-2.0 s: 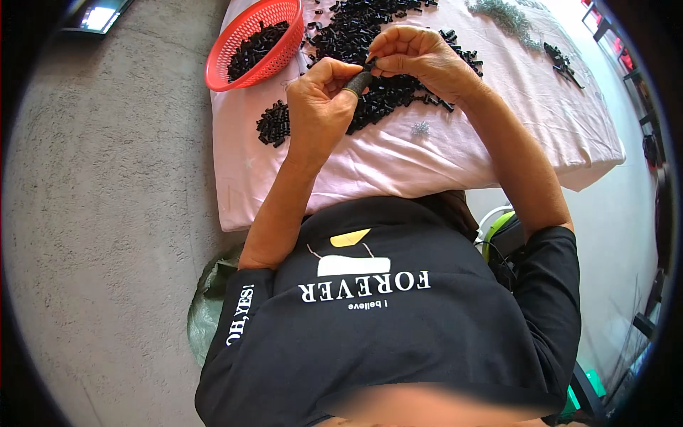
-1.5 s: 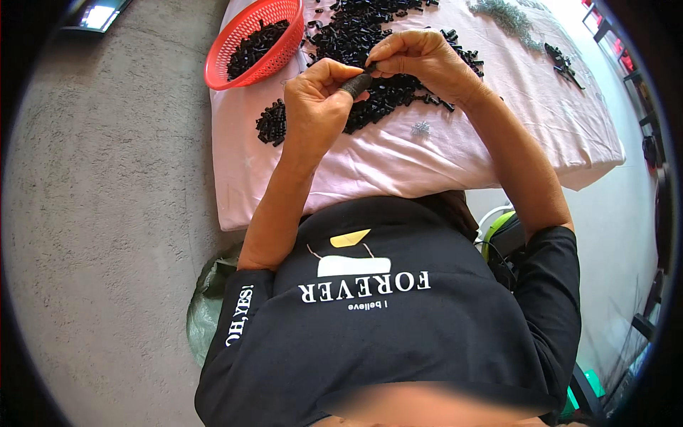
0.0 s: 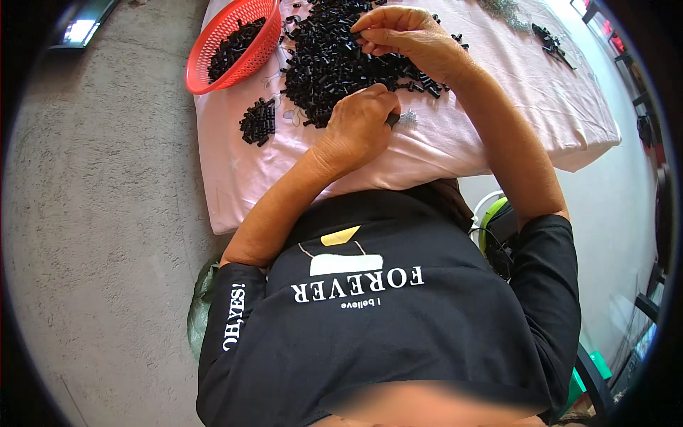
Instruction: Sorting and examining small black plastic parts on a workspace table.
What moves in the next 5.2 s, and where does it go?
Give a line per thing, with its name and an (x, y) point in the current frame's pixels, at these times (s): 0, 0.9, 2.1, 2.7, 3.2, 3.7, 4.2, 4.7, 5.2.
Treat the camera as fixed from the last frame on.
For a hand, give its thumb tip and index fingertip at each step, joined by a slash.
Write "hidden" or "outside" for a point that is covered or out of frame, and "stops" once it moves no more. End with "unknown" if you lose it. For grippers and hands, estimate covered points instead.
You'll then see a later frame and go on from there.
small black plastic part: hidden (356, 42) (358, 48) (356, 61) (356, 66) (362, 47) (360, 56) (356, 68) (354, 74)
small black plastic part: hidden hidden (384, 128) (384, 128) (384, 128) (385, 127) (370, 99) (351, 76) hidden
left hand: (378, 119)/(391, 111) (382, 118)/(396, 109) (364, 97)/(368, 87) (340, 77)/(344, 71) (343, 76)/(347, 71) (367, 120)/(380, 113) (358, 109)/(363, 99) (346, 87)/(345, 76) (337, 95)/(343, 85)

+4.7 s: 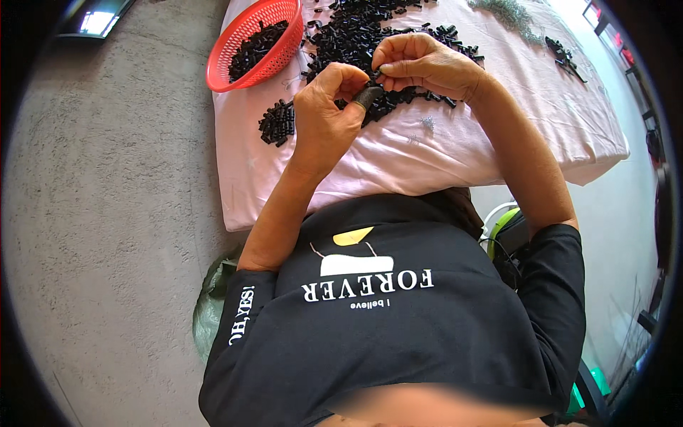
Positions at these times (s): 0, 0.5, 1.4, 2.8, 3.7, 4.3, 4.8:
small black plastic part: (376, 76) (373, 81) (371, 87) (372, 97) (268, 114) hidden hidden
left hand: (366, 93)/(365, 83) (357, 101)/(363, 91) (368, 103)/(363, 97) (370, 109)/(372, 88) (269, 118)/(263, 110) (333, 115)/(340, 106) (386, 97)/(399, 84)
right hand: (384, 66)/(375, 68) (379, 75)/(373, 74) (379, 81)/(370, 79) (377, 95)/(367, 84) (380, 64)/(366, 63) (386, 43)/(376, 44) (414, 10)/(403, 14)

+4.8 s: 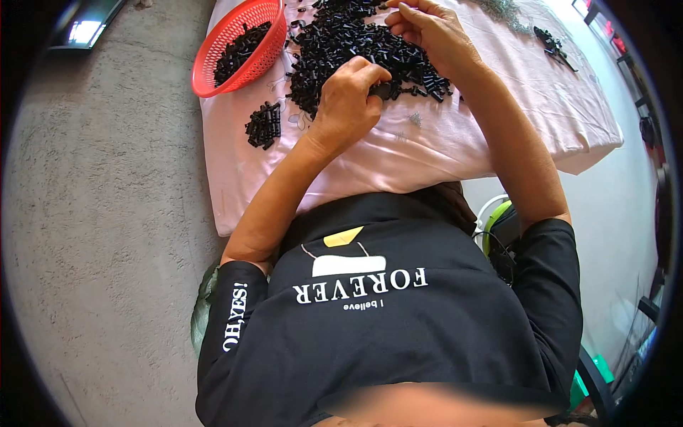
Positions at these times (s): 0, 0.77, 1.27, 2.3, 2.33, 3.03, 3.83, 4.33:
small black plastic part: hidden hidden hidden (366, 43) (369, 38) (369, 43) (364, 69) (368, 67)
left hand: (371, 94)/(385, 80) (395, 74)/(412, 61) (388, 69)/(404, 59) (357, 68)/(365, 53) (360, 73)/(368, 59) (382, 129)/(392, 122) (337, 90)/(352, 73) (342, 84)/(355, 68)
right hand: (397, 4)/(387, 9) outside/(393, 4) (394, 2)/(387, 6) (376, 34)/(371, 37) (377, 31)/(373, 33) (377, 40)/(367, 39) (367, 64)/(357, 69) (374, 61)/(362, 63)

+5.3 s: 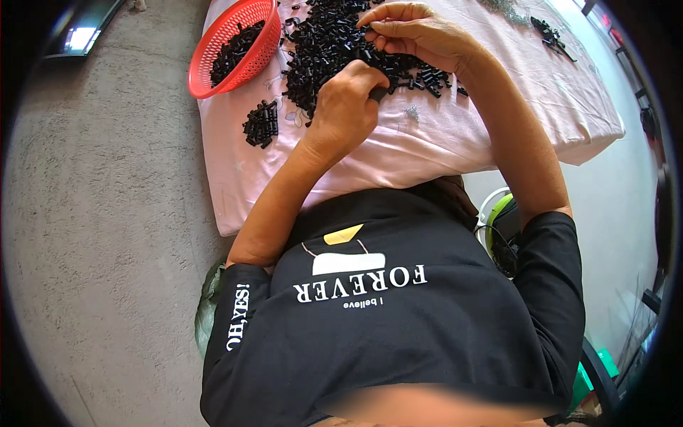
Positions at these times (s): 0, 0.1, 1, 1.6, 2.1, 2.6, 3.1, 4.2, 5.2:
small black plastic part: (365, 29) (365, 28) (361, 43) (353, 53) (356, 53) (356, 54) (352, 57) (355, 63) (358, 66)
left hand: (366, 95)/(381, 85) (381, 88)/(398, 78) (340, 84)/(356, 64) (345, 67)/(343, 54) (334, 78)/(346, 60) (335, 83)/(349, 60) (326, 82)/(343, 63) (347, 82)/(356, 51) (341, 92)/(359, 57)
right hand: (375, 24)/(363, 23) (376, 23)/(363, 22) (369, 37)/(357, 38) (367, 45)/(355, 46) (366, 47)/(355, 48) (363, 48)/(355, 51) (359, 51)/(350, 53) (358, 60)/(340, 48) (362, 62)/(344, 48)

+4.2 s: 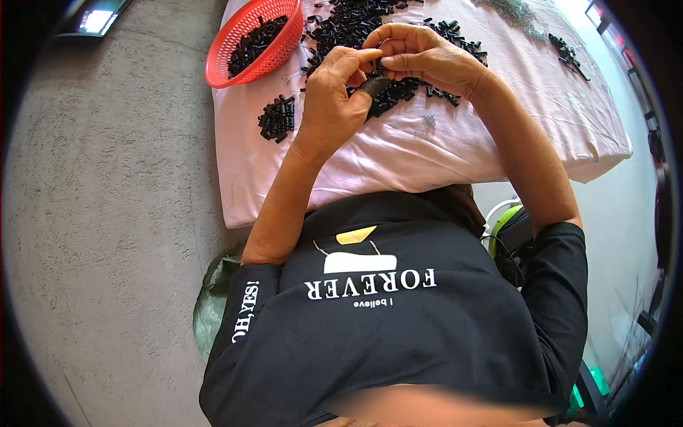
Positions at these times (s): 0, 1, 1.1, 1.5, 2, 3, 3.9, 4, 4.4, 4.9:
large handful of black plastic parts: (276, 118) (276, 118) (276, 118) (276, 118) (276, 118) (287, 111) (281, 110) (280, 110) (269, 107) (225, 29)
left hand: (368, 84)/(380, 54) (362, 93)/(383, 60) (363, 89)/(382, 60) (370, 83)/(380, 61) (359, 82)/(372, 60) (295, 112)/(292, 96) (283, 107)/(282, 102) (283, 107)/(281, 102) (276, 104)/(274, 100) (235, 23)/(232, 27)
right hand: (381, 63)/(364, 50) (385, 66)/(368, 50) (384, 65)/(370, 53) (381, 64)/(374, 60) (378, 64)/(369, 60) (382, 44)/(369, 42) (382, 50)/(371, 50) stops

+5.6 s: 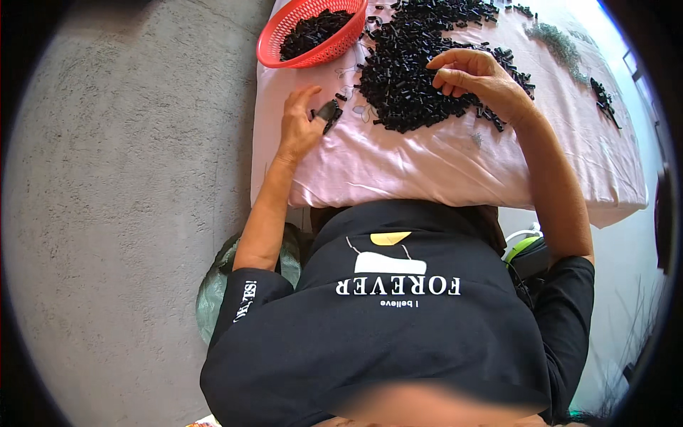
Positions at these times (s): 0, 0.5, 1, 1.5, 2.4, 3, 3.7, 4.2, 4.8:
left hand: (325, 106)/(318, 89) (328, 113)/(327, 106) (324, 116)/(323, 111) (283, 11)/(287, 13) (295, 121)/(306, 116) (422, 77)/(436, 73) (446, 86)/(455, 79) (436, 76)/(439, 60) (434, 82)/(436, 62)
right hand: (440, 72)/(429, 69) (443, 70)/(432, 66) (443, 73)/(432, 70) (444, 72)/(435, 69) (451, 57)/(442, 59) (472, 46)/(468, 45) (464, 52)/(461, 50) (450, 73)/(442, 66) (451, 69)/(440, 64)

